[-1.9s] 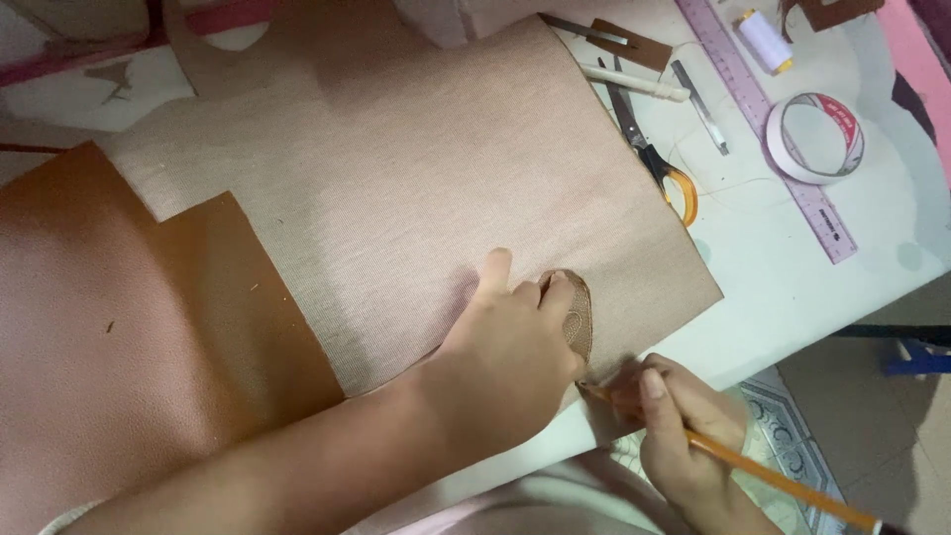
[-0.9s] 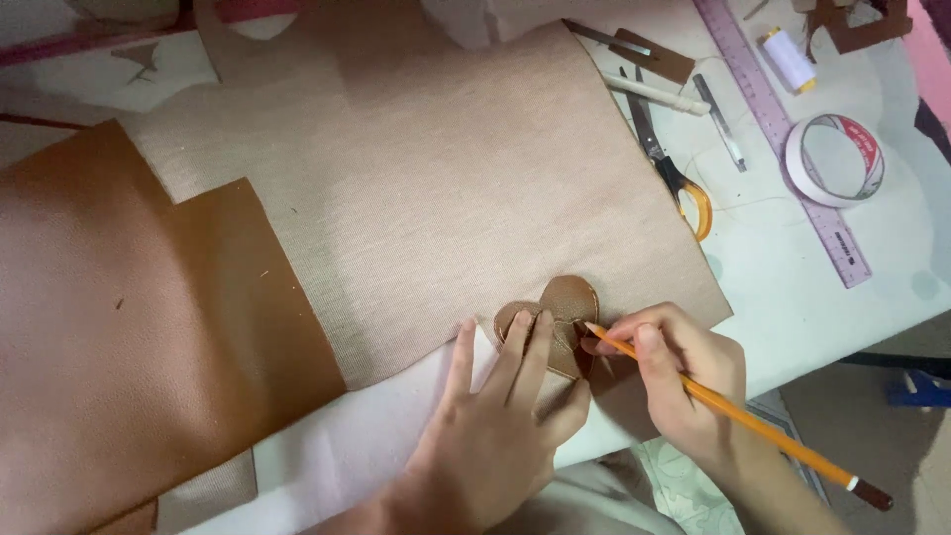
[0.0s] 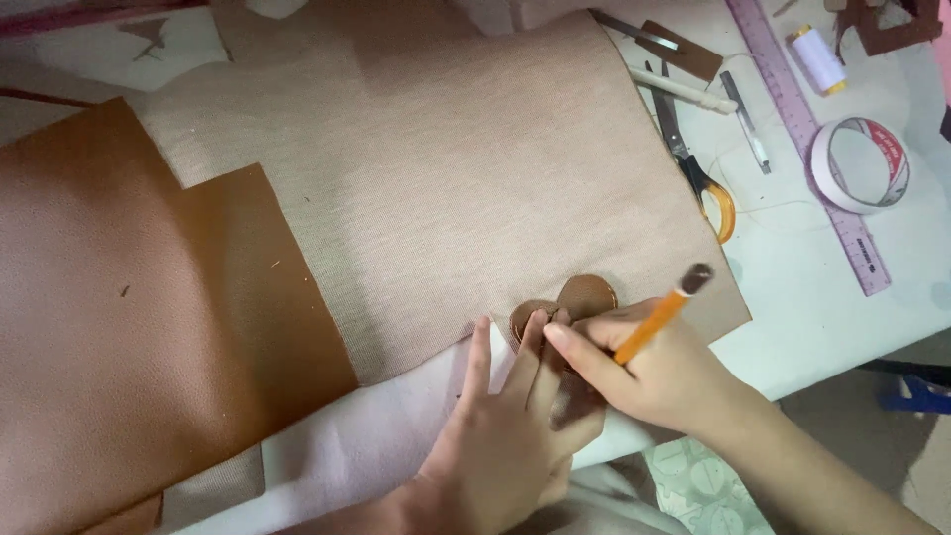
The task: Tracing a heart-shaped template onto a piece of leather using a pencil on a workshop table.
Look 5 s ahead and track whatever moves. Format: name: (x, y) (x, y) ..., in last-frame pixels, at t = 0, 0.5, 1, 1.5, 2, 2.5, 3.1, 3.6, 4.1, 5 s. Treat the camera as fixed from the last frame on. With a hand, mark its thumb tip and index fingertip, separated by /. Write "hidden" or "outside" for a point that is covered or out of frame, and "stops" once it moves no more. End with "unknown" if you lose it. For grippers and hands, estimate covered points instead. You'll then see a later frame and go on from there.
orange pencil: (654, 322) (598, 360) (668, 373) (698, 377) (694, 366) (730, 338) (729, 302) (613, 254) (564, 293) (586, 271)
brown heart-shaped leather template: (571, 315) (569, 315) (571, 316) (571, 318) (571, 318) (578, 337) (552, 337) (549, 341) (532, 322) (547, 354)
left hand: (566, 456)/(585, 408) (563, 454)/(583, 415) (570, 468)/(575, 417) (569, 468)/(573, 421) (568, 467)/(588, 406) (632, 464)/(600, 399) (612, 422)/(612, 377) (633, 419)/(621, 368) (643, 410)/(633, 379) (640, 404)/(634, 359)
right hand: (559, 337)/(621, 377) (532, 353)/(591, 373) (556, 345)/(596, 374) (572, 340)/(603, 376) (570, 338)/(599, 373) (652, 282)/(586, 294) (568, 315)/(576, 346) (511, 317)/(570, 346) (509, 354)/(574, 352) (494, 336)/(568, 343)

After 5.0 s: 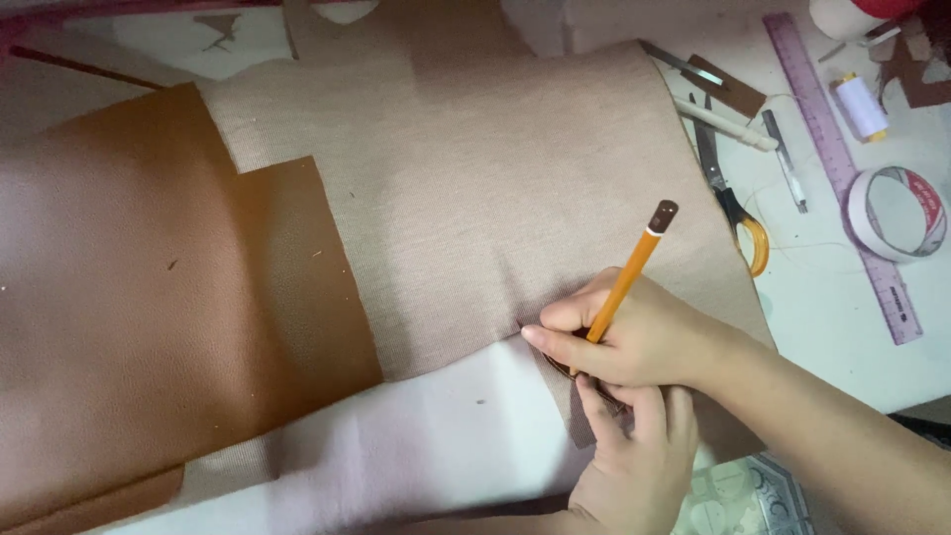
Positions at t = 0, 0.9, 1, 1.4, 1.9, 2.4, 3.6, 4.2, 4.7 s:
orange pencil: (627, 282) (615, 290) (614, 290) (582, 299) (613, 268) (613, 272) (675, 256) (604, 270) (653, 245)
brown heart-shaped leather template: (571, 366) (595, 383) (598, 385) (602, 391) (595, 376) (593, 376) (593, 363) (598, 373) (600, 362)
left hand: (663, 424)/(659, 379) (668, 426)/(664, 399) (666, 430)/(664, 404) (672, 427)/(669, 400) (669, 426)/(663, 406) (669, 422)/(662, 418) (635, 397)/(632, 386) (633, 394)/(628, 387) (637, 383)/(637, 372)
right hand: (528, 338)/(602, 352) (521, 340)/(596, 342) (521, 341)/(594, 342) (517, 349)/(593, 346) (520, 327)/(583, 346) (514, 321)/(576, 346) (548, 280)/(579, 332) (513, 306)/(575, 331) (533, 276)/(587, 321)

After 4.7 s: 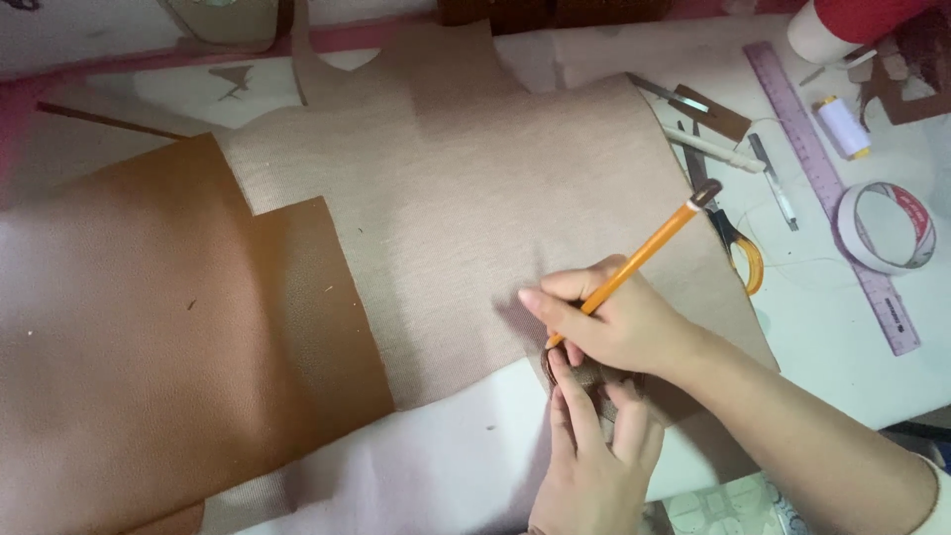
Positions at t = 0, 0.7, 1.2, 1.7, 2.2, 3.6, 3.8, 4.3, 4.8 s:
orange pencil: (635, 263) (673, 257) (643, 265) (639, 266) (675, 268) (824, 248) (806, 347) (700, 382) outside
brown heart-shaped leather template: (591, 377) (591, 372) (592, 371) (592, 372) (592, 372) (606, 362) (603, 364) (613, 359) (875, 259)
left hand: (628, 397)/(628, 387) (621, 405)/(623, 406) (618, 404)/(621, 409) (621, 401)/(623, 410) (611, 401)/(624, 410) (635, 395)/(628, 409) (625, 409)/(624, 408) (529, 323)/(555, 330) (534, 339)/(525, 264)
right hand: (522, 296)/(576, 338) (546, 279)/(587, 328) (532, 304)/(593, 332) (531, 302)/(588, 335) (558, 294)/(621, 323) (703, 224)/(686, 264) (682, 287)/(669, 288) (662, 341)/(718, 337) outside

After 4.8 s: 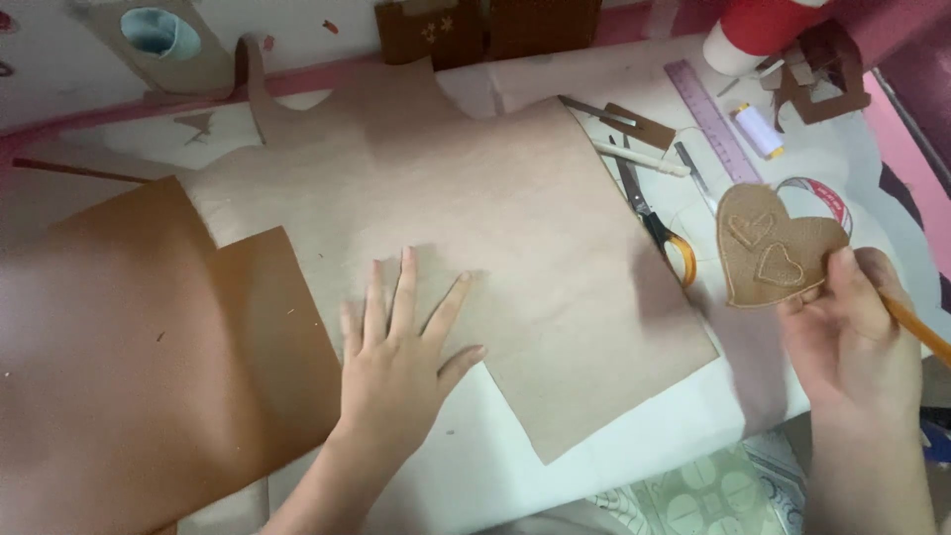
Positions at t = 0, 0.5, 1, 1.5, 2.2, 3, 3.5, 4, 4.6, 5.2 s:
orange pencil: (914, 327) (839, 348) (702, 336) (718, 314) (752, 266) (716, 373) (728, 370) (718, 370) (777, 248) (742, 217)
brown heart-shaped leather template: (773, 250) (696, 285) (630, 337) (629, 320) (632, 319) (633, 313) (637, 312) (630, 311) stops
scissors with orange and black handles: (648, 217) (648, 217) (648, 217) (648, 217) (683, 219) (688, 196) stops
left hand: (482, 346)/(466, 277) (468, 350)/(458, 276) (475, 352)/(457, 280) (656, 447)/(659, 357) (668, 438)/(667, 351) (658, 365)/(662, 351) (647, 366)/(655, 358) (659, 401)/(689, 340) (682, 437)/(682, 337) (678, 436)/(681, 330)
right hand: (838, 256)/(850, 292) (751, 282)/(785, 290) (660, 313)/(706, 311) (678, 281)/(713, 285) (734, 244)/(764, 251) (671, 336)/(720, 349) (677, 338)/(725, 346) (675, 347)/(717, 346) (673, 225)/(671, 250) (630, 221)/(667, 269)

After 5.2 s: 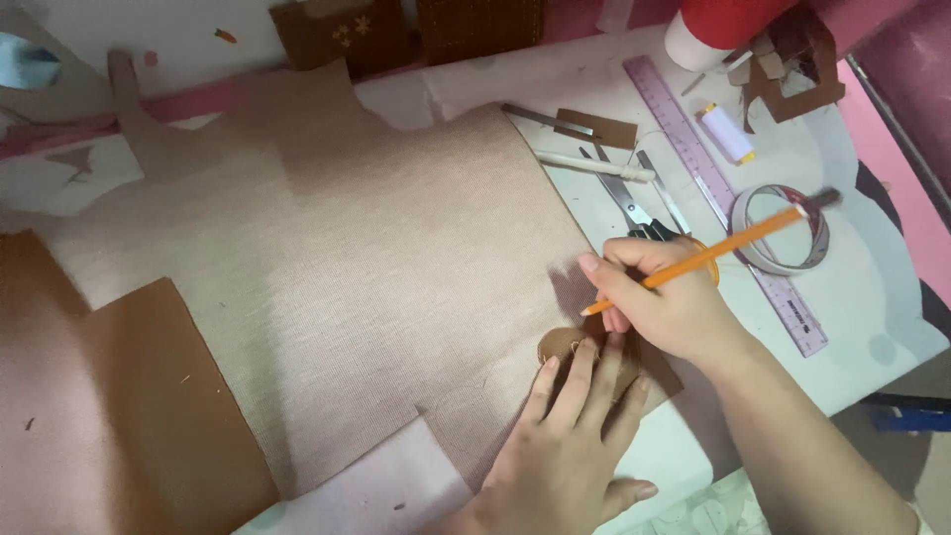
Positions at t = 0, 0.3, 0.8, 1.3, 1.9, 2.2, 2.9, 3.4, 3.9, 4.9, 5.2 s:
orange pencil: (710, 253) (691, 243) (649, 230) (650, 232) (672, 224) (677, 226) (684, 236) (744, 267) (772, 320) (793, 376) (793, 375)
left hand: (649, 490)/(648, 374) (657, 483)/(650, 375) (653, 485)/(648, 379) (655, 482)/(649, 379) (678, 469)/(641, 386) (677, 467)/(643, 391) (679, 466)/(641, 388) (680, 465)/(642, 392) (676, 460)/(648, 379) (670, 456)/(644, 361) (660, 439)/(631, 334)
right hand: (585, 257)/(629, 311) (581, 262)/(623, 309) (561, 265)/(620, 293) (561, 267)/(618, 301) (576, 252)/(622, 291) (577, 253)/(629, 294) (584, 255)/(630, 296) (618, 257)/(657, 307) (647, 274)/(685, 323) (692, 296)/(686, 341) (680, 297)/(693, 345)

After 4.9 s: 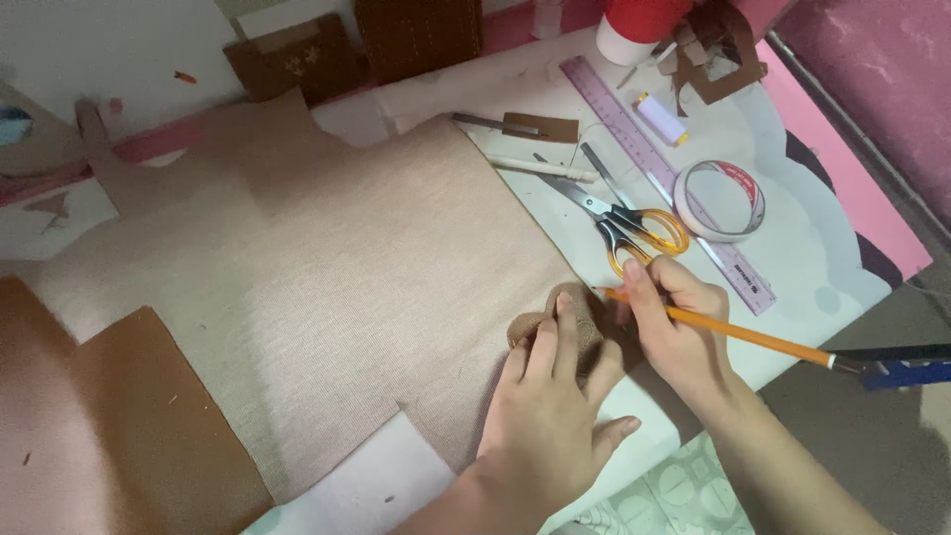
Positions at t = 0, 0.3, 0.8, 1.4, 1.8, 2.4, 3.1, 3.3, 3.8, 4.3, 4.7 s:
orange pencil: (728, 328) (727, 327) (734, 357) (737, 364) (738, 347) (742, 350) (747, 395) (758, 399) (767, 416) (754, 421) (735, 442)
left hand: (635, 419)/(601, 335) (627, 406)/(588, 312) (585, 370)/(589, 315) (584, 368)/(588, 306) (583, 370)/(589, 307) (585, 366)/(590, 307) (584, 370)/(591, 304) (587, 369)/(592, 304) (586, 365)/(591, 301) (581, 364)/(593, 301) (582, 380)/(594, 319)
right hand: (633, 267)/(636, 310) (622, 270)/(641, 313) (632, 289)/(658, 335) (636, 288)/(666, 338) (634, 278)/(665, 326) (635, 282)/(662, 330) (639, 312)/(669, 364) (643, 316)/(659, 367) (651, 332)/(672, 387) (667, 333)/(654, 357) (659, 339)/(644, 359)

